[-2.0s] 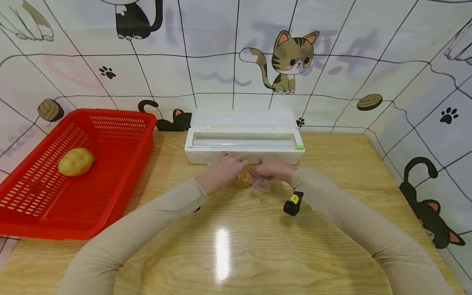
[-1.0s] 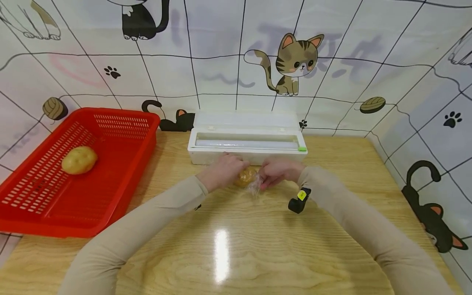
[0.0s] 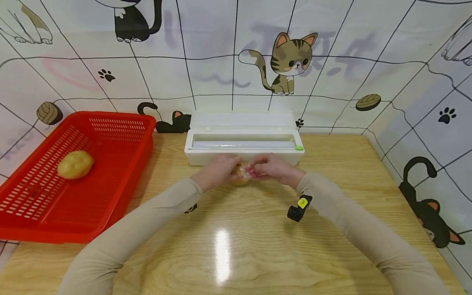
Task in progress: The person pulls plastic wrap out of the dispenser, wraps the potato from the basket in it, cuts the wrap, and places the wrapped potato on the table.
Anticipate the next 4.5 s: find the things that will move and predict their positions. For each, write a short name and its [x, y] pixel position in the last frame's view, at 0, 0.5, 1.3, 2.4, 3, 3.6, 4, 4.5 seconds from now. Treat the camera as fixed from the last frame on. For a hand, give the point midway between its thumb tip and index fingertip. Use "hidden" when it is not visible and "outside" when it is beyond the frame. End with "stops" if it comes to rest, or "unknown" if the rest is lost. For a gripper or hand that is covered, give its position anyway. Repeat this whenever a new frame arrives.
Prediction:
right hand: [253, 170] [250, 169] [246, 176] [247, 171] [243, 175] [244, 178] stops

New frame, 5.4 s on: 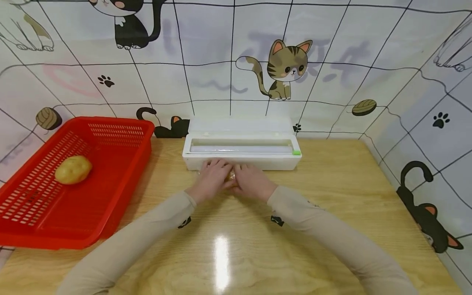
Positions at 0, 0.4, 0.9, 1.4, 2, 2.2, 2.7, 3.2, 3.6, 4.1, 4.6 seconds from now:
plastic-wrapped potato: [232, 177] [229, 181] [229, 182] [230, 183] [232, 183] [233, 184] [233, 182] [231, 180] [235, 192] [234, 191] [238, 191]
left hand: [239, 176] [212, 180] [208, 186] [217, 189] [222, 186] [224, 187] [234, 193] [238, 193] [238, 190] [242, 182] [244, 181]
right hand: [236, 182] [236, 180] [237, 180] [237, 180] [238, 183] [238, 184] [236, 182] [231, 176] [231, 174] [236, 176] [246, 176]

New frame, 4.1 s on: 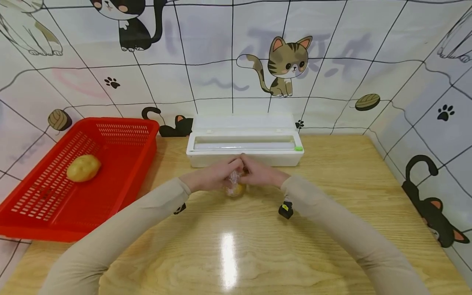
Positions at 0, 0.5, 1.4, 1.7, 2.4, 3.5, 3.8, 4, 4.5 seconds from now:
plastic-wrapped potato: [236, 188] [240, 187] [238, 186] [236, 184] [233, 179] [239, 181] [243, 182] stops
left hand: [244, 178] [246, 177] [243, 180] [236, 182] [230, 170] [240, 177] [243, 178] [243, 181] [244, 182]
right hand: [238, 173] [248, 172] [244, 172] [242, 173] [240, 178] [246, 174] [251, 177] [253, 184] [250, 183]

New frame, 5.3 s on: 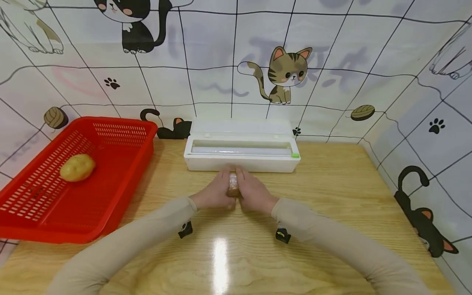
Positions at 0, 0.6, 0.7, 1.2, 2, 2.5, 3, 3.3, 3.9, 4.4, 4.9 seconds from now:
plastic-wrapped potato: [233, 185] [232, 186] [234, 188] [237, 191] [235, 183] [236, 182] [239, 181] [241, 181] [239, 181] [238, 181] [277, 184]
right hand: [243, 182] [235, 187] [236, 191] [243, 197] [237, 185] [239, 187] [240, 184] [239, 184] [239, 184] [240, 185] [279, 187]

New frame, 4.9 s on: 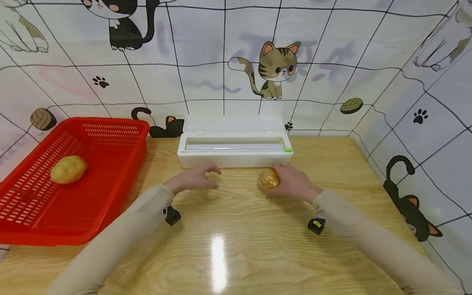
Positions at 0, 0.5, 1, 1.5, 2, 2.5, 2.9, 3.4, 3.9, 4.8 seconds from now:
plastic-wrapped potato: [269, 179] [318, 168] [331, 164] [335, 167] stops
left hand: [222, 180] [203, 173] [196, 169] [201, 153] [207, 153] [204, 147] [198, 143] [197, 142] [196, 138] [194, 133]
right hand: [272, 182] [318, 170] [336, 166] [315, 158] [296, 160] [286, 152] [262, 151] [257, 143] [276, 145] [280, 140]

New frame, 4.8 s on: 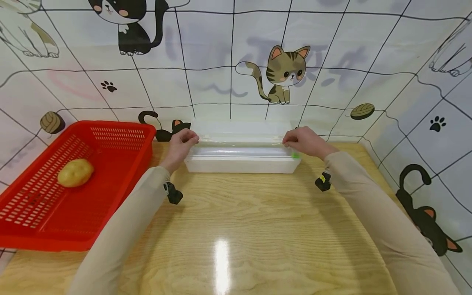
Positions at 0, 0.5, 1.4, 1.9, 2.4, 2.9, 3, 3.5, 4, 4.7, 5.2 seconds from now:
clear plastic wrap with roll: [240, 147] [241, 145] [241, 141] [240, 140] [239, 139] [239, 138] [239, 138] [239, 135] [238, 131] [239, 127] [239, 123]
left hand: [200, 137] [199, 133] [197, 124] [193, 122] [190, 124] [189, 121] [189, 120] [188, 116] [187, 106] [187, 95] [184, 90]
right hand: [288, 145] [289, 143] [291, 135] [293, 131] [293, 127] [295, 125] [295, 124] [295, 120] [296, 115] [297, 108] [298, 101]

